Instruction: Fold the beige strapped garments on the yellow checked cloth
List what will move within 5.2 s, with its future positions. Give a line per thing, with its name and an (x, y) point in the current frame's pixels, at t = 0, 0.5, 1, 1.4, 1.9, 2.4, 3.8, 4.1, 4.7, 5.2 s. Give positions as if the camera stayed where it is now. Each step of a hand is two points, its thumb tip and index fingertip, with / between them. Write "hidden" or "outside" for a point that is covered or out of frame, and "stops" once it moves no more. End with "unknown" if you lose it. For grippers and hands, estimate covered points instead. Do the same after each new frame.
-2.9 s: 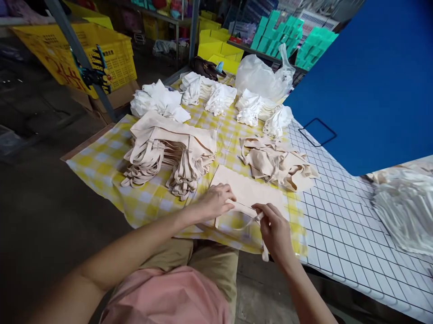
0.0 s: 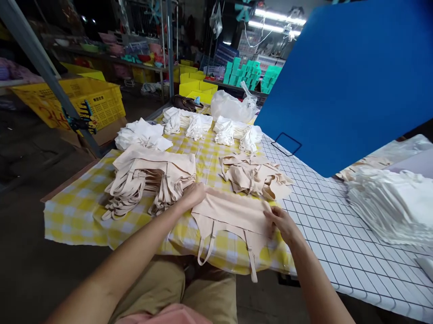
beige strapped garment: (232, 215) (252, 189) (232, 239) (237, 236) (234, 220) (235, 214) (96, 193) (142, 156) (159, 161) (156, 160)
left hand: (201, 192)/(201, 193) (211, 170)/(212, 171) (182, 240)/(195, 240) (189, 223)/(201, 227) (207, 189)/(203, 195) (207, 184)/(204, 191) (26, 159)/(47, 165) (114, 129)/(117, 135) (137, 144)/(135, 148) (144, 147)/(146, 141)
right hand: (263, 211)/(267, 215) (298, 207)/(297, 206) (276, 272)/(268, 267) (288, 262)/(279, 258) (274, 216)/(273, 221) (274, 210)/(272, 215) (190, 180)/(200, 191) (187, 143)/(194, 155) (192, 156)/(193, 159) (249, 163)/(249, 162)

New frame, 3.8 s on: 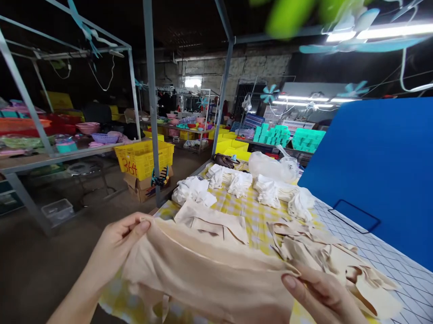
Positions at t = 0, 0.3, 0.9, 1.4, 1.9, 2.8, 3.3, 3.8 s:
beige strapped garment: (206, 274) (212, 223) stops
beige strapped garment: hidden hidden hidden (314, 248) (313, 248) outside outside outside
left hand: (152, 223)/(154, 225) (187, 190)/(185, 194) (193, 200)/(189, 202) (211, 212)/(211, 204) (287, 291)/(291, 298) outside outside outside
right hand: (280, 272)/(287, 287) (247, 211)/(254, 225) (242, 219)/(241, 222) (313, 241)/(311, 238) (323, 255)/(325, 264) outside outside outside

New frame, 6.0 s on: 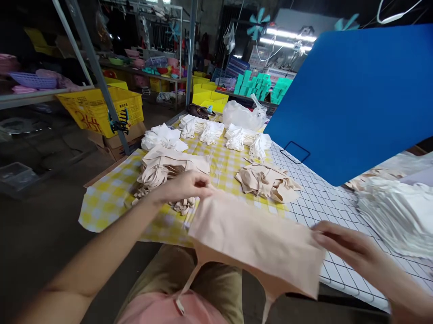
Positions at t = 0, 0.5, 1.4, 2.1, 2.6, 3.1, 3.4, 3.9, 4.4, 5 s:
beige strapped garment: (256, 241) (243, 219) (242, 216) (244, 217) (243, 215) (235, 213) (236, 212) (238, 212) (242, 210) (240, 213)
left hand: (212, 195)/(202, 197) (217, 187)/(220, 185) (216, 213)/(216, 196) (225, 204)/(222, 189) (225, 208)/(225, 194) (272, 250)/(273, 231) (276, 258)/(272, 232) (277, 257)/(273, 232) unknown

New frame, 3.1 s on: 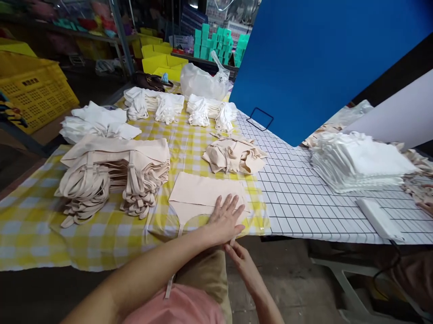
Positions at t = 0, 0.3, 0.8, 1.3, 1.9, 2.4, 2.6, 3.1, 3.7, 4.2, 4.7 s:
right hand: (227, 246)/(223, 250) (261, 270)/(252, 270) (288, 265)/(278, 251) (304, 227)/(294, 231) (240, 224)/(240, 231) (238, 211)/(234, 216) (236, 206)/(233, 212) (231, 202)/(230, 208) (233, 200)/(230, 206) (234, 207)/(234, 205) (242, 257)/(246, 248)

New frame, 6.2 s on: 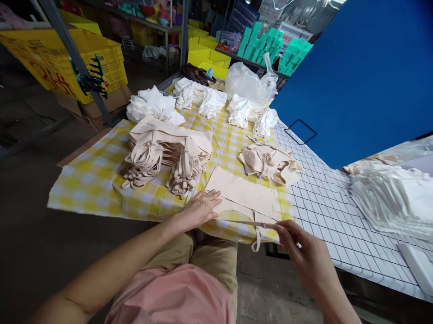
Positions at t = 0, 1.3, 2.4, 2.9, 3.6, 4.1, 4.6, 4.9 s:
beige strapped garment: (242, 197) (244, 193) (244, 191) (244, 193) (243, 196) (242, 194) (264, 181) (266, 183)
left hand: (217, 213)/(224, 202) (227, 198)/(229, 198) (228, 192)/(226, 196) (224, 195)/(228, 200) (219, 174)/(216, 173) (217, 168)/(215, 171) (228, 152)/(230, 156) (221, 171)/(229, 173)
right hand: (275, 228)/(273, 234) (247, 208)/(242, 206) (236, 193)/(230, 194) (237, 221)/(228, 218) (273, 195)/(275, 199) (271, 193)/(276, 196) (291, 189)/(291, 186) (294, 211)/(297, 212)

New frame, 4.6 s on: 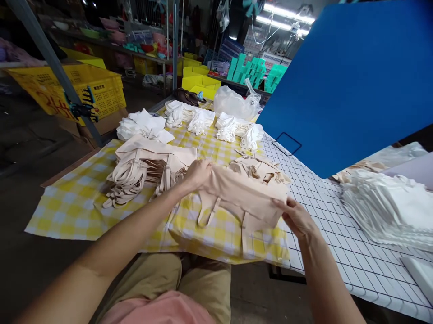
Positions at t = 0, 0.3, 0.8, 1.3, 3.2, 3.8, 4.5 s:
beige strapped garment: (242, 194) (242, 196) (225, 228) (252, 199) (159, 148) (159, 144) (159, 144)
beige strapped garment: hidden hidden hidden hidden hidden (257, 168) (266, 156)
left hand: (209, 167)/(213, 171) (200, 185)/(210, 188) (180, 231)/(194, 231) (212, 165)/(207, 174) unknown
right hand: (272, 201)/(273, 198) (277, 225)/(280, 225) (264, 263)/(256, 260) (320, 201)/(314, 205) (193, 147)/(195, 153) (255, 155)/(255, 154) (271, 141)/(269, 151)

